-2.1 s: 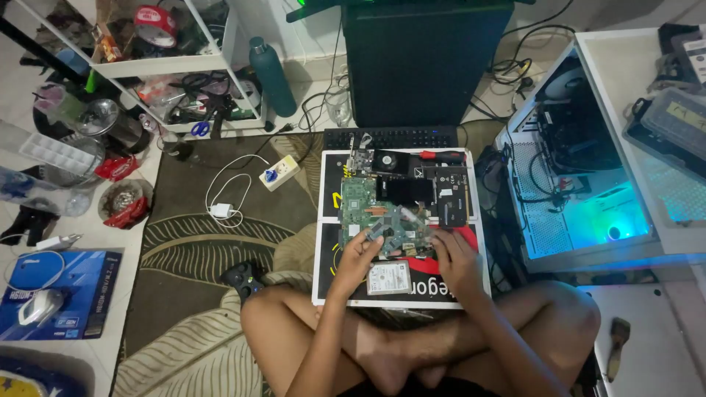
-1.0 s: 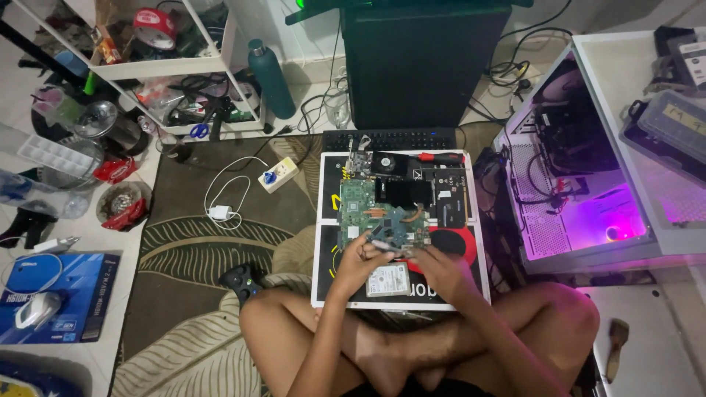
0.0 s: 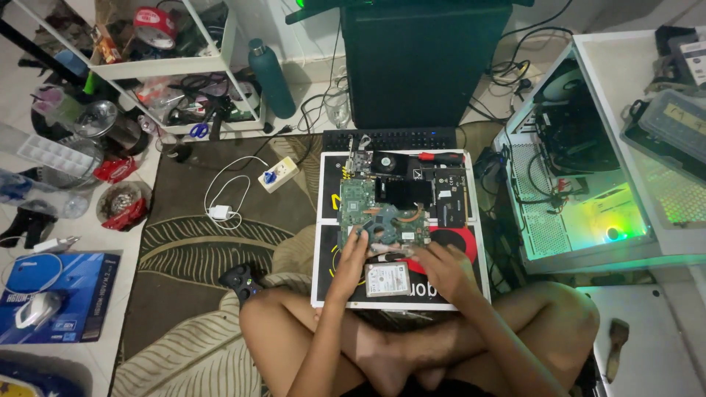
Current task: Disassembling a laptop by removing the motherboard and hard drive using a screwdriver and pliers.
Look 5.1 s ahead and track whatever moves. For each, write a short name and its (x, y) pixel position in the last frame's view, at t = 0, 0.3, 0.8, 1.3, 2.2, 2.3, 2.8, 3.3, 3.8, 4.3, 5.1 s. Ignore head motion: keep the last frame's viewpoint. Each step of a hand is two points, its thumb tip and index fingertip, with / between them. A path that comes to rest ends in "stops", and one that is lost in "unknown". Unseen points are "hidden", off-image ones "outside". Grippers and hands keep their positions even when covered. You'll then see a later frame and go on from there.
small teal circuit board: (382, 227) (379, 227) (382, 233) (382, 234) (383, 242) (383, 241) (382, 241) (382, 241) (382, 241) (383, 241) (361, 233)
small cleaning brush: (402, 249) (405, 249) (405, 252) (406, 250) (411, 237) (406, 244) (407, 239) (413, 232) (418, 230) (424, 223) (428, 220)
left hand: (364, 235)/(362, 227) (361, 233)/(365, 223) (366, 238)/(375, 230) (367, 240)/(376, 231) (370, 239)/(373, 228) (371, 238)/(372, 227) (369, 240)/(379, 230) (370, 240)/(376, 229) (372, 241)/(378, 231) (369, 240)/(376, 231) (348, 241)/(364, 223)
right hand: (413, 257)/(410, 249) (419, 251)/(416, 246) (420, 253)/(416, 247) (424, 253)/(422, 249) (427, 247)/(424, 240) (425, 251)/(422, 245) (425, 250)/(424, 244) (430, 245)/(426, 239) (431, 241)/(430, 235) (438, 238)/(436, 234) (440, 235)/(439, 231)

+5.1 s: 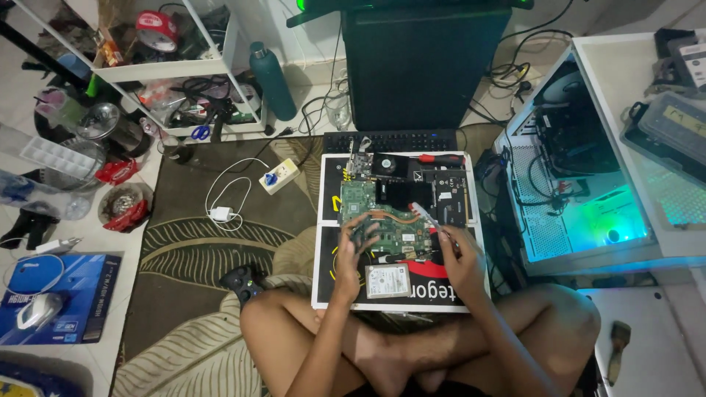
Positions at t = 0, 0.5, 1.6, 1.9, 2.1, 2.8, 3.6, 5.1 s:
small teal circuit board: (362, 233) (368, 229) (382, 244) stops
small cleaning brush: (428, 219) (400, 246) (417, 249) (425, 238) (425, 237) (410, 257) (427, 235) (424, 242)
left hand: (349, 241)/(364, 222) (384, 242)/(376, 237) (385, 243)/(380, 236) (381, 246)/(378, 243) (381, 247)/(374, 240) (378, 246)/(365, 238) (378, 242)/(367, 233) (378, 242)/(366, 231)
right hand: (441, 235)/(439, 230) (418, 250)/(416, 242) (427, 248)/(422, 247) (440, 241)/(438, 247) (437, 240)/(438, 246) (425, 249)/(432, 253) (436, 238)/(442, 244) (435, 242)/(440, 245)

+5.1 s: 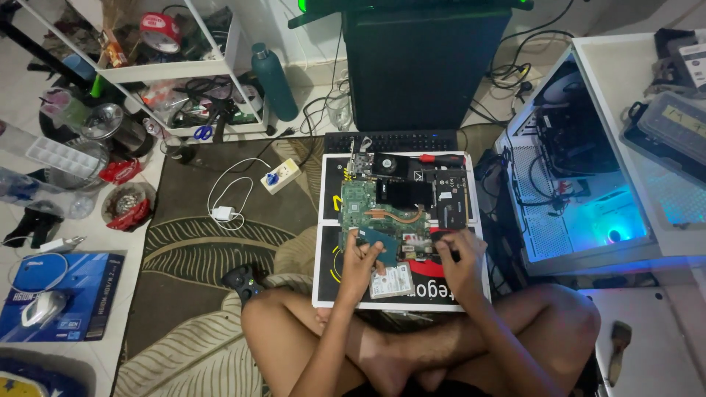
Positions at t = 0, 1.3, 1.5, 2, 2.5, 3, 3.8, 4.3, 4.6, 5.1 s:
small cleaning brush: (425, 241) (422, 253) (428, 238) (431, 240) (427, 243) (422, 247) (419, 254) (425, 246) (420, 251) (423, 246)
right hand: (435, 241)/(441, 245) (429, 249)/(433, 252) (439, 241)/(442, 247) (441, 242)/(444, 245) (435, 241)/(439, 244) (434, 244)/(436, 248) (421, 251)/(429, 252) (432, 245)/(438, 248) stops

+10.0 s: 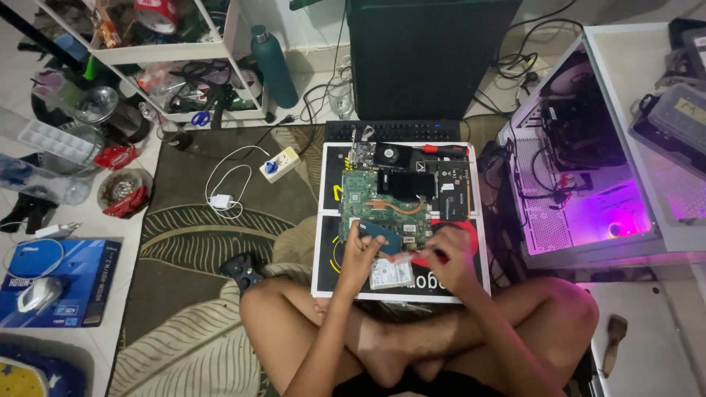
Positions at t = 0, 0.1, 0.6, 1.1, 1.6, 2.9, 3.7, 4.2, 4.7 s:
small teal circuit board: (381, 236) (381, 236) (382, 235) (382, 235) (380, 236) (381, 235) (389, 241) (398, 250) (383, 243)
small cleaning brush: (413, 255) (420, 245) (423, 242) (421, 242) (417, 248) (427, 240) (420, 270) (406, 274) (408, 241)
left hand: (382, 235)/(373, 223) (383, 235)/(373, 224) (383, 235)/(373, 223) (384, 236)/(374, 222) (383, 235)/(373, 224) (382, 233)/(373, 221) (392, 245)/(377, 233) (407, 267)/(403, 223) (390, 255)/(386, 224)
right hand: (417, 251)/(427, 248) (426, 241)/(433, 245) (428, 238)/(436, 242) (427, 238)/(433, 242) (421, 242)/(428, 245) (433, 236)/(440, 240) (408, 257)/(412, 252) (402, 257)/(413, 258) (420, 247)/(418, 239)

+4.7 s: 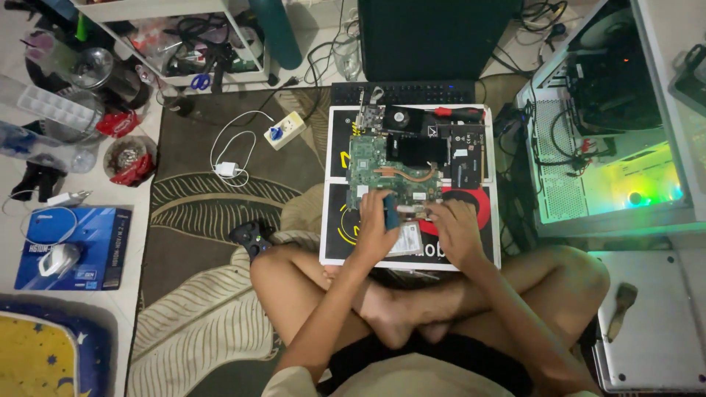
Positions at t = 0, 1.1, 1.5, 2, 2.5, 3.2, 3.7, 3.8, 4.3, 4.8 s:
small cleaning brush: (417, 210) (420, 212) (435, 194) (435, 195) (432, 197) (426, 202) (423, 205) (430, 202) stops
left hand: (397, 224)/(395, 192) (403, 227)/(400, 201) (403, 227)/(399, 199) (404, 230)/(401, 203) (404, 230)/(399, 203) (404, 233)/(400, 206) (404, 231)/(402, 206) stops
right hand: (429, 215)/(427, 207) (438, 206)/(432, 202) (454, 197)/(440, 191) (453, 197)/(442, 190) (452, 200)/(439, 194) (444, 206)/(432, 197) (447, 209)/(430, 199) (449, 205)/(435, 197) (445, 207)/(437, 203) (450, 203)/(438, 197)

